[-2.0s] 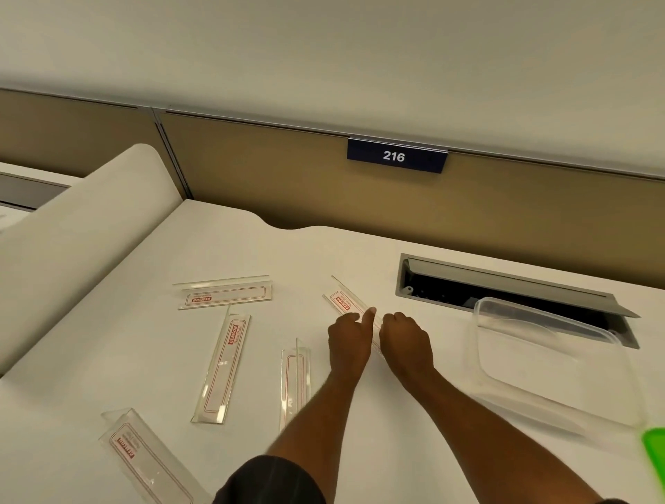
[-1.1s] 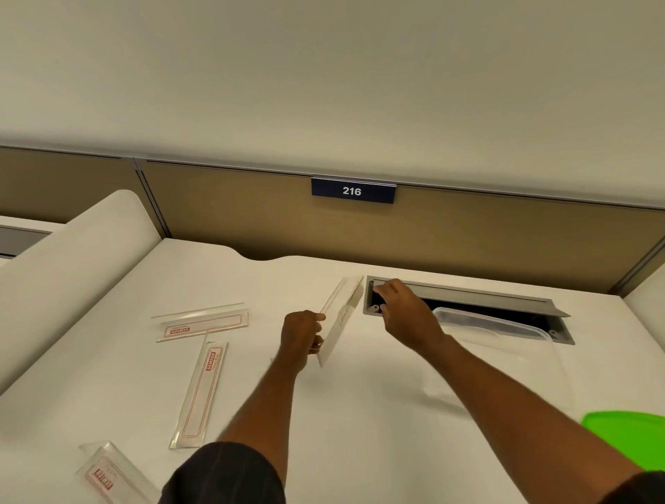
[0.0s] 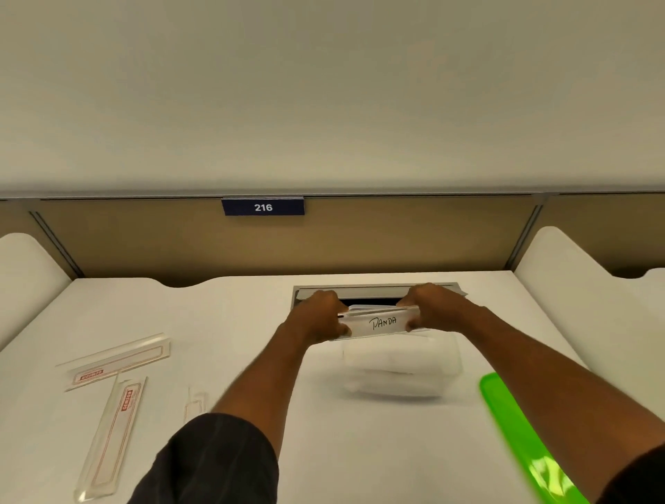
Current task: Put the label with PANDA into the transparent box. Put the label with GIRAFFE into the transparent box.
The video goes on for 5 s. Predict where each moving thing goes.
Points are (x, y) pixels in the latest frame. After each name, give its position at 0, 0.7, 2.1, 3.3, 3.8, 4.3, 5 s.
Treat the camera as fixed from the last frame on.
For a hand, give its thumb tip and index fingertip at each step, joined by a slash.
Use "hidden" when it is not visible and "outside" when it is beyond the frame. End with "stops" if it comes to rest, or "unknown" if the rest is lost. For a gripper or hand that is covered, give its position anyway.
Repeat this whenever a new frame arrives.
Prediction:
clear label holder marked PANDA: (380, 321) (402, 332) (398, 347) stops
clear label holder marked GIRAFFE: (195, 405) (195, 405) (195, 405) (195, 454) (224, 392) (251, 380) (294, 354)
left hand: (348, 331)/(344, 312) (365, 324)/(371, 318) (320, 312)/(315, 287) (202, 448)/(181, 451) (189, 415)/(202, 395) (212, 384)/(227, 363) (259, 373)/(263, 335)
right hand: (405, 329)/(397, 308) (422, 339)/(420, 327) (346, 323)/(350, 289) (214, 390)/(210, 370) (234, 379)/(229, 357) (267, 385)/(249, 355) (319, 352)/(303, 330)

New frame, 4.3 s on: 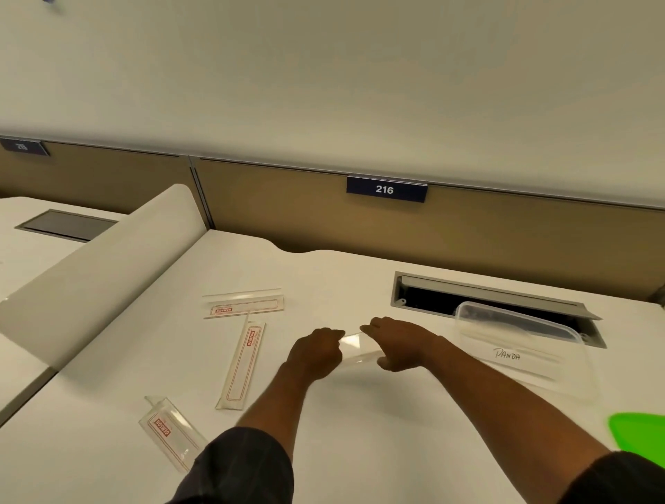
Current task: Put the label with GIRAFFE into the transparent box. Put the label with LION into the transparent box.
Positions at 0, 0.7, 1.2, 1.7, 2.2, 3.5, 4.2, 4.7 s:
clear label holder marked GIRAFFE: (359, 348) (406, 335) (493, 332) (527, 354) (517, 379) hidden hidden hidden
left hand: (332, 342)/(342, 328) (377, 343)/(381, 310) (460, 332)/(462, 314) (491, 341)/(495, 331) (486, 363)/(486, 353) (396, 306)/(382, 276) (237, 343)/(233, 348) (227, 362)/(231, 362)
right hand: (379, 357)/(363, 325) (435, 339)/(420, 314) (528, 344)/(513, 321) (565, 370)/(555, 351) (552, 387)/(541, 367) (424, 313)/(422, 289) (292, 329)/(286, 306) (287, 333)/(286, 319)

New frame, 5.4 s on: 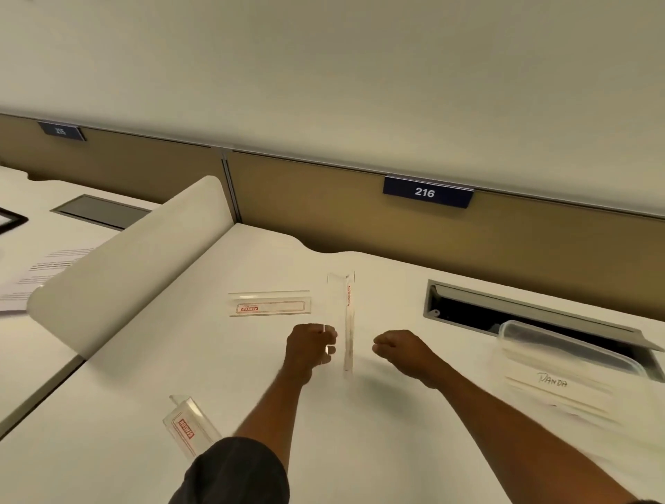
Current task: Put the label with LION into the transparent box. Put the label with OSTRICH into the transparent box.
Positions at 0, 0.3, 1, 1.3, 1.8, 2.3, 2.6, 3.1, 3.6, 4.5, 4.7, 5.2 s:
clear label holder marked LION: (342, 322) (391, 309) (509, 309) (542, 316) (583, 346) (578, 368) (569, 375) (549, 377) stops
left hand: (331, 339)/(338, 339) (393, 327)/(396, 325) (489, 257)/(485, 265) (528, 277)/(526, 274) (547, 324)/(540, 311) (543, 356)/(533, 337) (532, 352)/(537, 342) (517, 353)/(520, 347) (546, 343)/(539, 331) (276, 294)/(281, 298) (267, 294)/(273, 296) (276, 307)/(285, 305)
right hand: (375, 347)/(380, 354) (410, 341)/(397, 348) (528, 358)/(508, 347) (566, 373)/(545, 351) (635, 388)/(620, 372) (626, 391)/(620, 373) (613, 391)/(606, 370) (593, 384)/(585, 374) (567, 361)/(568, 348) (342, 305)/(347, 295) (336, 307)/(340, 299) (345, 309)/(348, 303)

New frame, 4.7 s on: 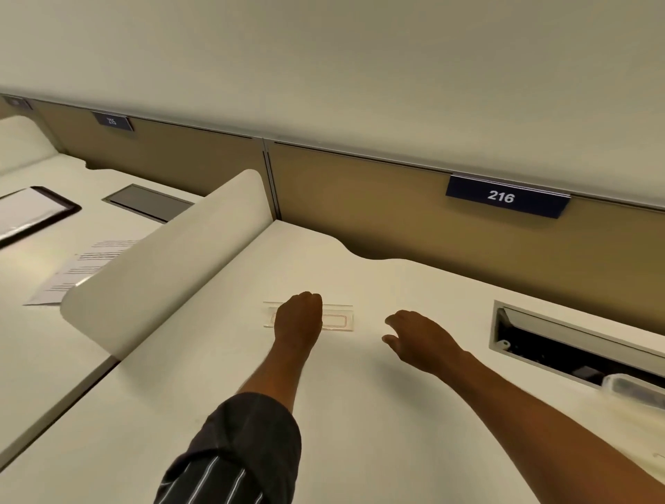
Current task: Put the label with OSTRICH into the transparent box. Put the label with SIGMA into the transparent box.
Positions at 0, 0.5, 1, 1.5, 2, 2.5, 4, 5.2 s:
clear label holder marked OSTRICH: (309, 317) (313, 314) (387, 290) (453, 301) (599, 360) outside hidden hidden
clear label holder marked SIGMA: outside outside outside outside outside outside outside (259, 464)
left hand: (305, 310)/(311, 313) (314, 323)/(324, 322) (369, 272)/(376, 271) (427, 272)/(442, 272) (564, 315)/(555, 320) outside (512, 431)/(491, 409) (256, 443)/(269, 423)
right hand: (385, 333)/(389, 322) (394, 334)/(397, 325) (401, 320)/(408, 307) (475, 336)/(463, 335) (648, 403)/(632, 390) outside (557, 460)/(550, 419) (332, 440)/(335, 407)

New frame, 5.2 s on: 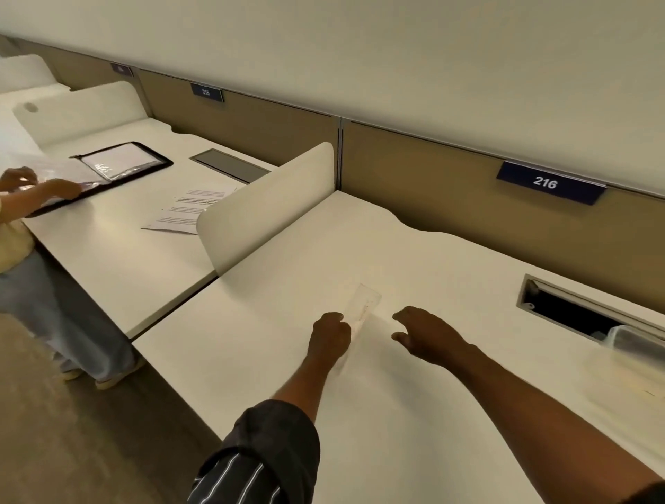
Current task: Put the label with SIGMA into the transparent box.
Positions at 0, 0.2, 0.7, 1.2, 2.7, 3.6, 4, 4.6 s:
clear label holder marked SIGMA: (355, 322) (383, 334) (463, 367) (622, 382) outside outside stops
transparent plastic box: (631, 382) (631, 382) (631, 382) (631, 382) (631, 382) outside outside outside
left hand: (338, 327)/(344, 320) (369, 319)/(372, 331) (459, 374)/(445, 364) (560, 374)/(551, 339) (640, 369)/(646, 362) (607, 346)/(603, 345) (608, 360)/(614, 365) (603, 390)/(588, 385)
right hand: (394, 333)/(395, 316) (420, 336)/(408, 298) (499, 359)/(480, 340) (639, 390)/(627, 375) outside outside outside outside

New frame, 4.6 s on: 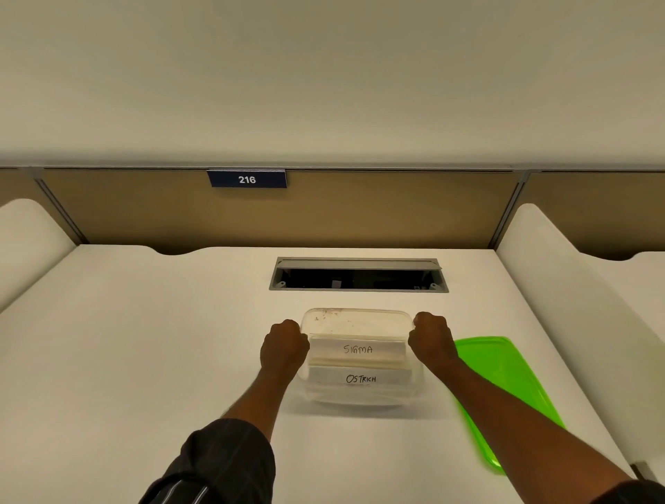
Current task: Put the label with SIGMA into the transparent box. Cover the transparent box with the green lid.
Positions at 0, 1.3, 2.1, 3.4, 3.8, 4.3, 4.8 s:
transparent plastic box: (359, 356) (359, 373) (359, 373) (359, 373) (359, 373) (359, 373) (354, 379)
green plastic lid: (506, 397) (512, 401) (512, 282) (359, 352) stops
left hand: (301, 334)/(296, 335) (463, 387)/(451, 379) (497, 305)/(510, 291) (311, 319)/(306, 324) (312, 319)/(305, 322) (304, 323)/(300, 321) (310, 320)/(306, 341)
right hand: (422, 334)/(418, 335) (527, 397)/(535, 399) (562, 265)/(534, 273) (413, 328)/(418, 344) (411, 333)/(411, 347) (406, 329)/(409, 341) (412, 337)/(408, 344)

